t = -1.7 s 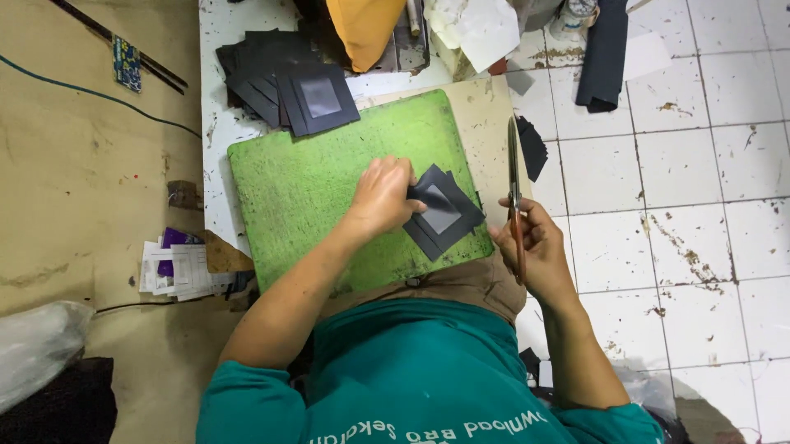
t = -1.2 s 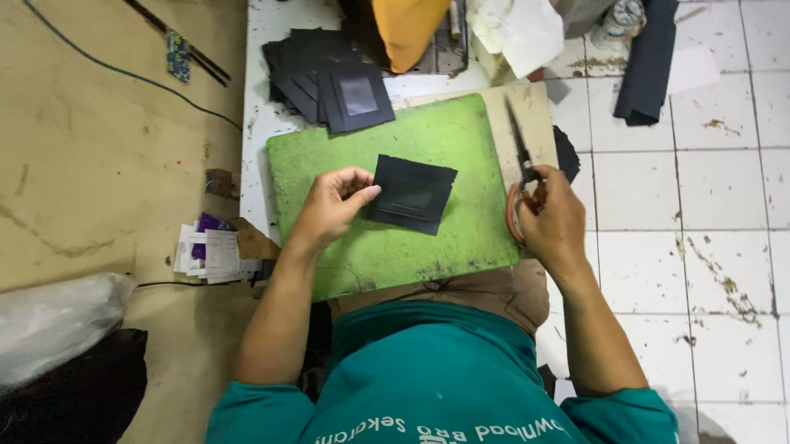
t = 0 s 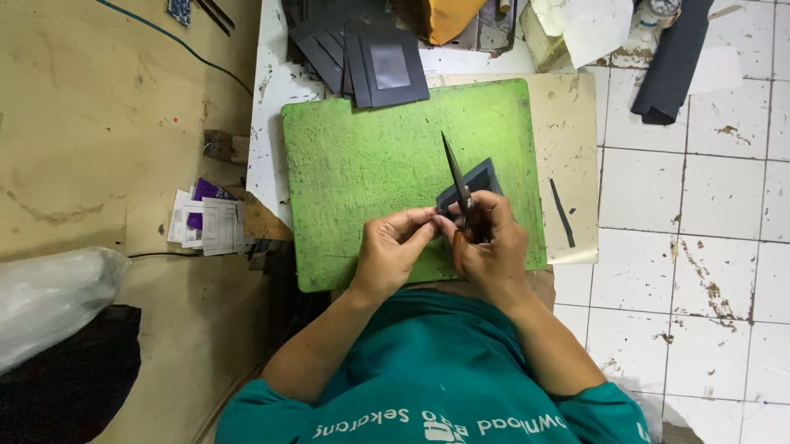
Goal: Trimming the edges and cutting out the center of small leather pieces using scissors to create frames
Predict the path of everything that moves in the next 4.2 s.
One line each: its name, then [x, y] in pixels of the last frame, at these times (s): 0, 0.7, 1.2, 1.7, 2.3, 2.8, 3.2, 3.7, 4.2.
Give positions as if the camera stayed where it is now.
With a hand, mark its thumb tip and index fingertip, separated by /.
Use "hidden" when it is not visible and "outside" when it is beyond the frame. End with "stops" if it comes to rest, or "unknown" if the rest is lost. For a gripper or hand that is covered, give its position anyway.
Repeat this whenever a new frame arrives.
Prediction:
scissors with orange-brown handles: [465, 201] [465, 217] [466, 214] [481, 210] [482, 217] [497, 245] [463, 289] stops
black leather piece with window: [472, 195] [479, 195] [480, 194] [472, 194] [475, 193] [469, 208] [478, 214] [485, 215] [485, 215]
left hand: [438, 224]/[439, 208] [444, 222]/[446, 211] [446, 221]/[449, 213] [444, 215]/[450, 212] [448, 212]/[455, 215] [430, 201]/[438, 201] [428, 209]/[439, 215] stops
right hand: [441, 217]/[468, 204] [452, 217]/[469, 211] [455, 216]/[467, 211] [459, 212]/[476, 199] [462, 216]/[476, 207] [472, 256]/[483, 240] [493, 301]/[447, 311] [488, 299]/[439, 303] [490, 297]/[439, 301]

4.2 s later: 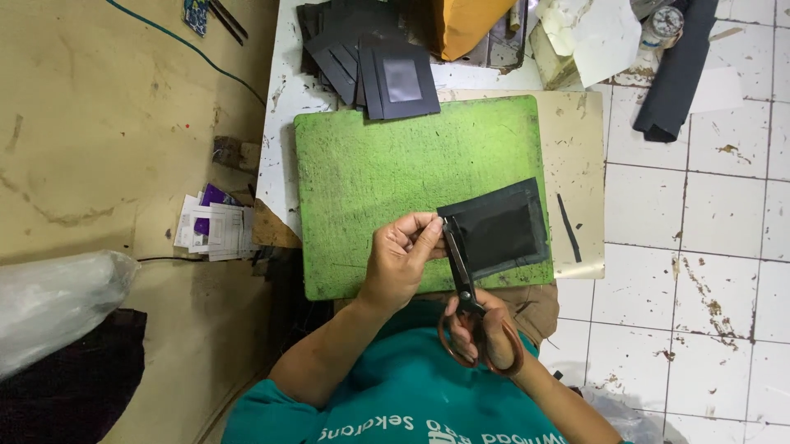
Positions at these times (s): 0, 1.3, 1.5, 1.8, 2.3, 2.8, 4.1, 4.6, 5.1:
scissors with orange-brown handles: [465, 297] [472, 295] [482, 291] [504, 293] [475, 300] stops
right hand: [498, 310]/[445, 312] [496, 300]/[450, 318] [503, 300]/[458, 313] [548, 301]/[479, 306] [506, 306]/[453, 324] [510, 303]/[455, 325] [511, 305]/[454, 324] [509, 308]/[455, 324] [500, 308]/[456, 317]

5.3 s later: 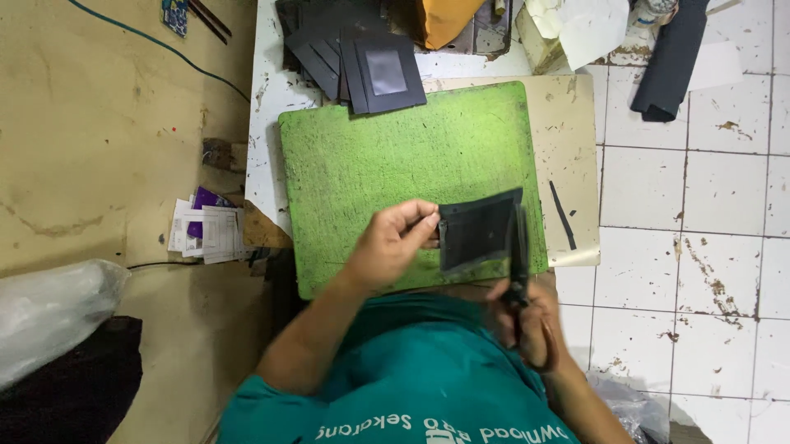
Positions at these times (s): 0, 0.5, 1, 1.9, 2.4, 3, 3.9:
scissors with orange-brown handles: [518, 286] [518, 291] [433, 294] [490, 282] [480, 309] [484, 302] [482, 302]
black leather piece with window: [479, 231] [475, 211] [458, 209] [462, 211] [492, 201] [491, 192] [490, 190]
left hand: [434, 215]/[445, 215] [440, 196]/[446, 205] [427, 285]/[429, 274] [418, 226]/[409, 200] [452, 223]/[452, 215] stops
right hand: [529, 308]/[486, 307] [503, 311]/[511, 276] [458, 336]/[461, 304] [510, 303]/[479, 294] [526, 322]/[464, 323] stops

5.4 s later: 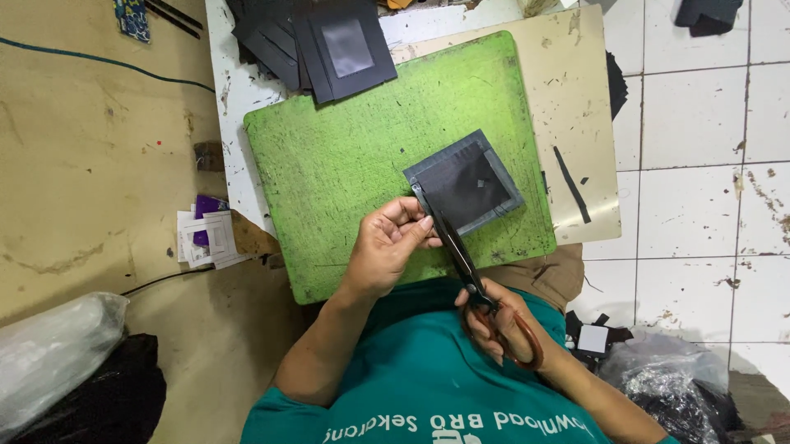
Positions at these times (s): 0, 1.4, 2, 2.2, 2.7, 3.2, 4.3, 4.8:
scissors with orange-brown handles: [472, 286] [474, 284] [473, 279] [473, 280] [471, 295] [499, 287] [471, 288] [474, 294]
black leather piece with window: [465, 185] [471, 193] [474, 195] [475, 194] [474, 215] [468, 210] [473, 219] [470, 222]
left hand: [433, 222]/[434, 217] [436, 227]/[438, 221] [439, 230]/[440, 224] [441, 230]/[441, 225] [434, 245]/[440, 225] [428, 252]/[430, 207] [427, 223]/[430, 214] [424, 219]/[429, 220]
right hand: [505, 312]/[454, 304] [502, 306]/[454, 296] [501, 300]/[455, 294] [493, 302]/[459, 297] [498, 313]/[464, 323] [531, 304]/[483, 282] [506, 301]/[456, 310] [508, 301]/[459, 317]

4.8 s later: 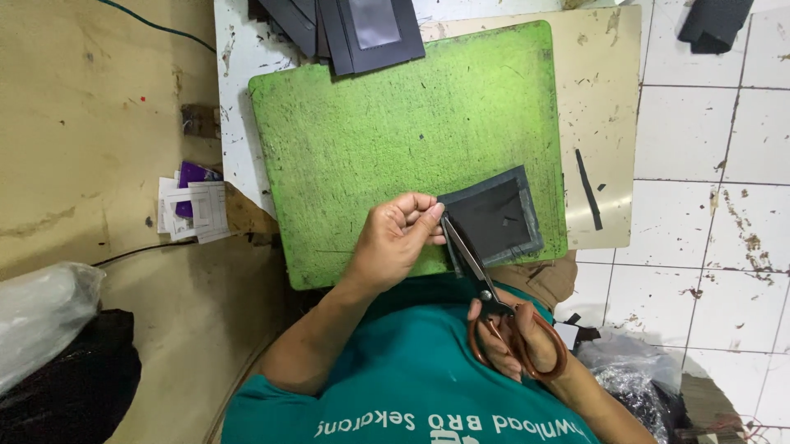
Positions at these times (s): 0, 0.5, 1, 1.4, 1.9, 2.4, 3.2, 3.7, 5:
scissors with orange-brown handles: [486, 296] [484, 295] [484, 300] [484, 296] [514, 284] [499, 308] [539, 340] [542, 360] [506, 338]
black leather piece with window: [490, 221] [489, 222] [489, 225] [490, 223] [492, 224] [496, 223] [516, 265] [514, 276] [532, 269]
left hand: [442, 213]/[446, 214] [443, 214]/[446, 218] [441, 213]/[444, 219] [444, 218]/[446, 221] [445, 225]/[451, 225] [447, 228]/[452, 213] [477, 276]/[483, 271] [465, 258]/[473, 247] [478, 244]/[483, 242]
right hand: [524, 307]/[467, 317] [526, 305]/[465, 318] [528, 314]/[469, 310] [526, 307]/[467, 318] [533, 317]/[482, 298] [539, 335]/[477, 326] [581, 369]/[513, 344] [581, 384]/[513, 362] [554, 362]/[482, 348]

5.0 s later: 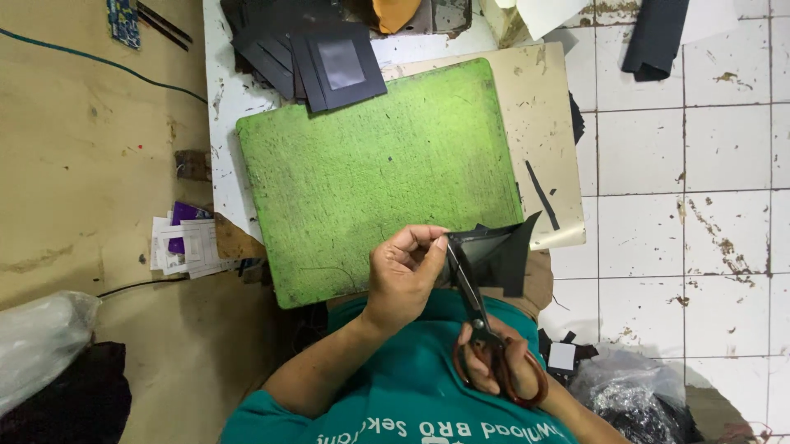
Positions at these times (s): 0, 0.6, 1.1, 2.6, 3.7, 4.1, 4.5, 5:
scissors with orange-brown handles: [478, 323] [518, 307] [474, 318] [475, 318] [511, 245] [513, 210] [512, 214] [486, 297]
black leather piece with window: [492, 257] [488, 267] [487, 253] [483, 250] [466, 289] [448, 311] [445, 307] [434, 297]
left hand: [443, 239]/[449, 238] [449, 247]/[453, 244] [440, 245]/[445, 240] [437, 246]/[446, 240] [447, 277]/[463, 246] [449, 281]/[453, 278] [445, 265]/[464, 257] [425, 259]/[438, 265]
right hand: [520, 338]/[458, 337] [537, 346]/[480, 315] [515, 336]/[456, 331] [507, 339]/[455, 335] [480, 279]/[482, 243] [473, 260]/[476, 222] [465, 253]/[477, 218] [477, 319]/[468, 297]

